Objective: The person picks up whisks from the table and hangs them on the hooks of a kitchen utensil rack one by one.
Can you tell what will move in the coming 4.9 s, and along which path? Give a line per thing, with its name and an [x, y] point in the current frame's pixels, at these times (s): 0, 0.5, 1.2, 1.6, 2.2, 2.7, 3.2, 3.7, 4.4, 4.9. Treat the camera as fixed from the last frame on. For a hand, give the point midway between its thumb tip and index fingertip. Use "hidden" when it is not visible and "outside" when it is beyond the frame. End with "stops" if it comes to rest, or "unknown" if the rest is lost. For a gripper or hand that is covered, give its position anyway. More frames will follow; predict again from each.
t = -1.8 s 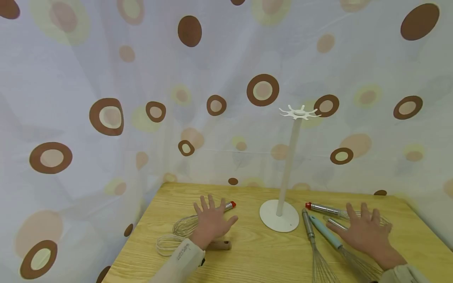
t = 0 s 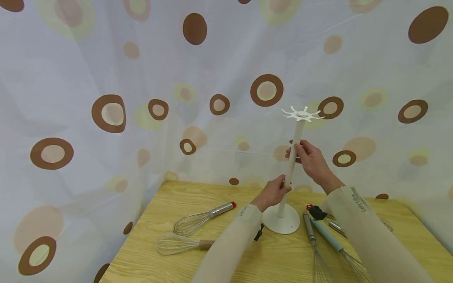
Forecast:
white utensil rack: [291, 168] [290, 170] [279, 178] [272, 187] [271, 190] stops
left hand: [293, 184] [292, 185] [283, 196] [276, 205] [276, 208] [266, 172] [266, 128] [268, 132] stops
right hand: [294, 144] [294, 144] [282, 153] [274, 161] [273, 164] [300, 168] [317, 198] [324, 222] [325, 231] [326, 234]

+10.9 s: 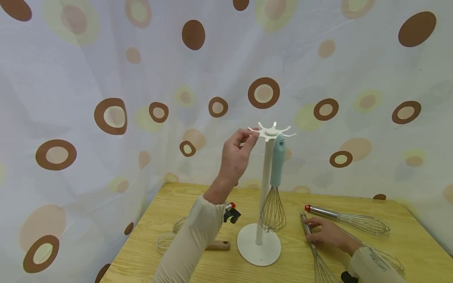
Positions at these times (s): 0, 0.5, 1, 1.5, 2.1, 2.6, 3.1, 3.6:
large steel whisk: [314, 248] [314, 241] [302, 216] [296, 199] [287, 197] [281, 198] stops
small steel whisk: [372, 250] [372, 250] [372, 250] [372, 250] [372, 250] [372, 250] [372, 250] [360, 243]
right hand: [306, 224] [305, 211] [301, 192] [298, 174] [290, 173] [289, 176] [304, 198] [336, 222]

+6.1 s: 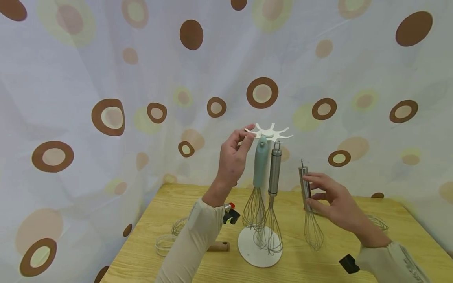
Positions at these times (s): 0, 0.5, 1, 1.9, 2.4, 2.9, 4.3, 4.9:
small steel whisk: [309, 208] [300, 188] [294, 188] [274, 188] stops
steel whisk with red tip: [370, 222] [370, 222] [370, 222] [370, 222] [370, 222] [334, 214] [323, 243] [320, 246]
right hand: [306, 187] [300, 171] [292, 171] [295, 187] [318, 204] [320, 211] [314, 235] [310, 236]

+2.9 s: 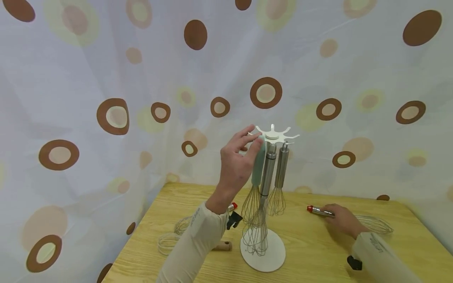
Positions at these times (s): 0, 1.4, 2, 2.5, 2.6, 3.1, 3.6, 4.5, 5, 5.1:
steel whisk with red tip: [338, 216] [326, 245] [323, 248] [321, 249] [320, 247] [312, 225] [306, 204] [300, 185] [296, 182] [294, 182]
right hand: [324, 212] [317, 236] [313, 238] [313, 235] [312, 233] [306, 208] [307, 187] [302, 167] [300, 171] [300, 172]

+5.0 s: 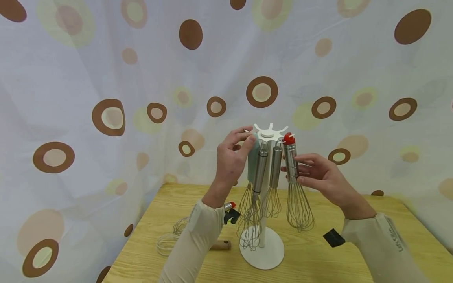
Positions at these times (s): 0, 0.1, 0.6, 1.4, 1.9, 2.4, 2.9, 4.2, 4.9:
white utensil rack: [265, 193] [265, 193] [265, 193] [264, 195] [266, 194] [266, 194] [266, 194] [274, 196] [275, 195]
steel whisk with red tip: [293, 180] [292, 179] [282, 178] stops
whisk with wooden handle: [213, 244] [213, 244] [213, 244] [213, 244] [200, 243] [199, 242] [207, 224] [237, 171] [249, 170]
left hand: [259, 136] [259, 136] [258, 136] [237, 199] [228, 235] [224, 239] [231, 214] [249, 146] [260, 146]
right hand: [297, 168] [297, 169] [298, 162] [287, 146] [290, 144] [290, 144] [288, 145] [302, 139] [305, 140]

